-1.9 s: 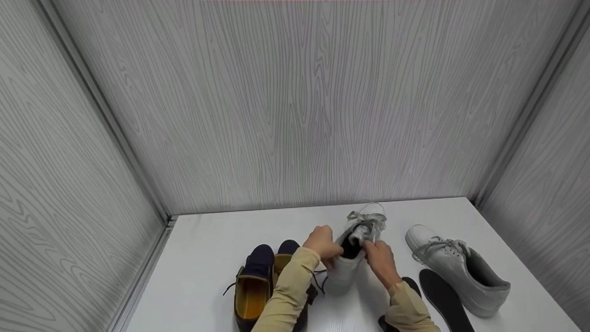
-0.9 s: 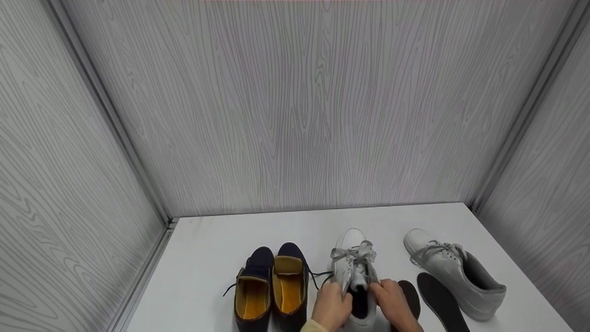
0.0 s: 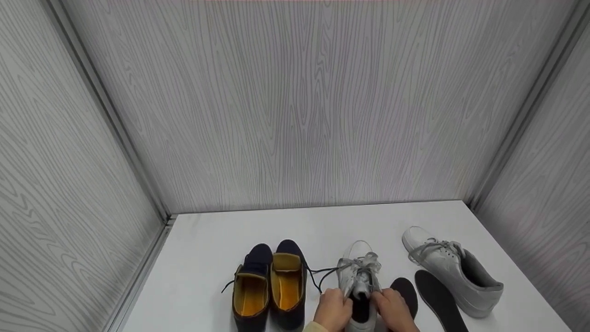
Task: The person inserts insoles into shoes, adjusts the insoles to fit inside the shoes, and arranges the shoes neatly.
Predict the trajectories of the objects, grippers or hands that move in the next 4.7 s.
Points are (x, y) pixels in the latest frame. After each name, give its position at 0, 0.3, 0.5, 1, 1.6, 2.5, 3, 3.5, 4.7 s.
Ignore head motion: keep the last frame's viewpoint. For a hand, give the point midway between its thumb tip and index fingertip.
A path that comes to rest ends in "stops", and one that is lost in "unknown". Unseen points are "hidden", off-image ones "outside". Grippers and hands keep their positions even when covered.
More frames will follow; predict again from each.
white lace-up sneaker: (360, 290) (360, 290) (354, 289) (342, 286) stops
left hand: (342, 298) (343, 298) (338, 296) (327, 294) (332, 284) (332, 273) (333, 268) (330, 262) (332, 258)
right hand: (371, 294) (371, 293) (365, 290) (354, 287) (347, 280) (345, 268) unknown

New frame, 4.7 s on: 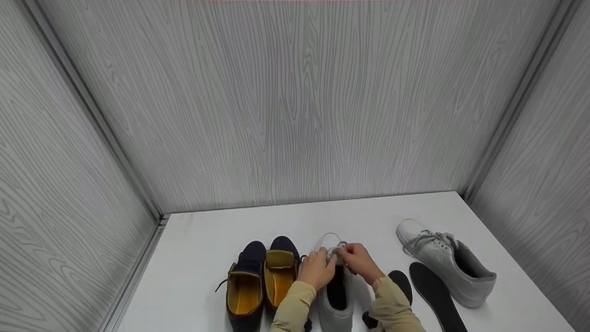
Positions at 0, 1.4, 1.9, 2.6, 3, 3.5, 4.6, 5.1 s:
black insole: (404, 295) (404, 295) (404, 295) (386, 308) (382, 309) (379, 306) (372, 299) (338, 297)
right hand: (335, 250) (359, 248) (393, 274) (387, 295) (386, 296) (386, 298) (378, 283) (349, 287)

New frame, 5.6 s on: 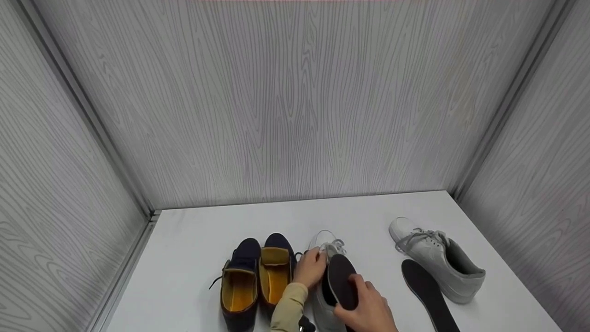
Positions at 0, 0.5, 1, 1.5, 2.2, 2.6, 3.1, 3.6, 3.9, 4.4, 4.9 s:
black insole: (347, 291) (345, 298) (341, 297) (335, 288) (332, 282) (331, 276) (330, 279) (335, 290) (334, 288) (333, 282) (333, 276)
right hand: (338, 287) (337, 295) (335, 307) (330, 301) (326, 296) (325, 287) (324, 289) (331, 312) (331, 311) (328, 300) (325, 289)

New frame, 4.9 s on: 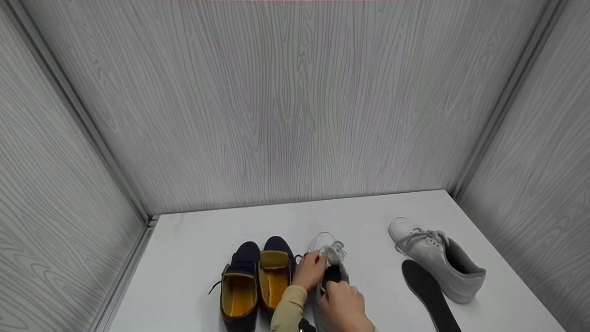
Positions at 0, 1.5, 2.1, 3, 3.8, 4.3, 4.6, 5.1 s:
black insole: (333, 279) (334, 276) (332, 275) (334, 274) (333, 273) (333, 275) (333, 292) (333, 292)
left hand: (320, 254) (321, 256) (321, 256) (320, 256) (320, 256) (320, 255) (319, 256) (321, 267)
right hand: (325, 292) (324, 293) (328, 292) (327, 292) (326, 292) (328, 299) (328, 282) (340, 273)

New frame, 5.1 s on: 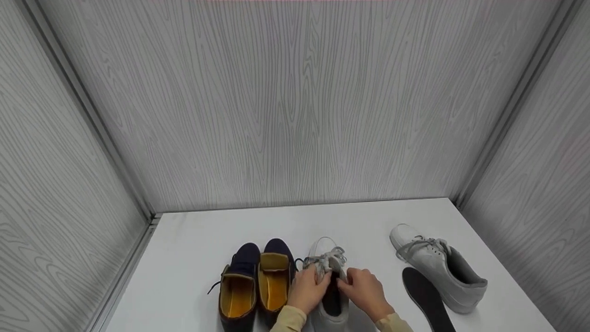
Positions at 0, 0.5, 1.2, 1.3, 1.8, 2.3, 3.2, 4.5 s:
white lace-up sneaker: (329, 282) (329, 282) (329, 279) (329, 276) (320, 274) stops
black insole: (332, 295) (332, 294) (333, 286) (333, 282) (325, 278) (324, 279) hidden (324, 279)
left hand: (320, 271) (318, 277) (316, 270) (314, 267) (306, 262) (307, 263) (326, 253) (404, 271)
right hand: (339, 278) (338, 285) (338, 274) (338, 270) (329, 267) (328, 268) (342, 262) (435, 260)

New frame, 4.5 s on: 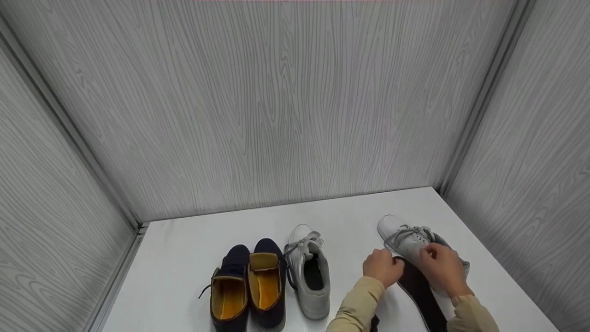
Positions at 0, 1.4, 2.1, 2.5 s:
white lace-up sneaker: (419, 251) (423, 254) (403, 244) (381, 246)
left hand: (390, 260) (412, 266) (403, 248) (387, 252)
right hand: (419, 247) (455, 265) (436, 259) (416, 262)

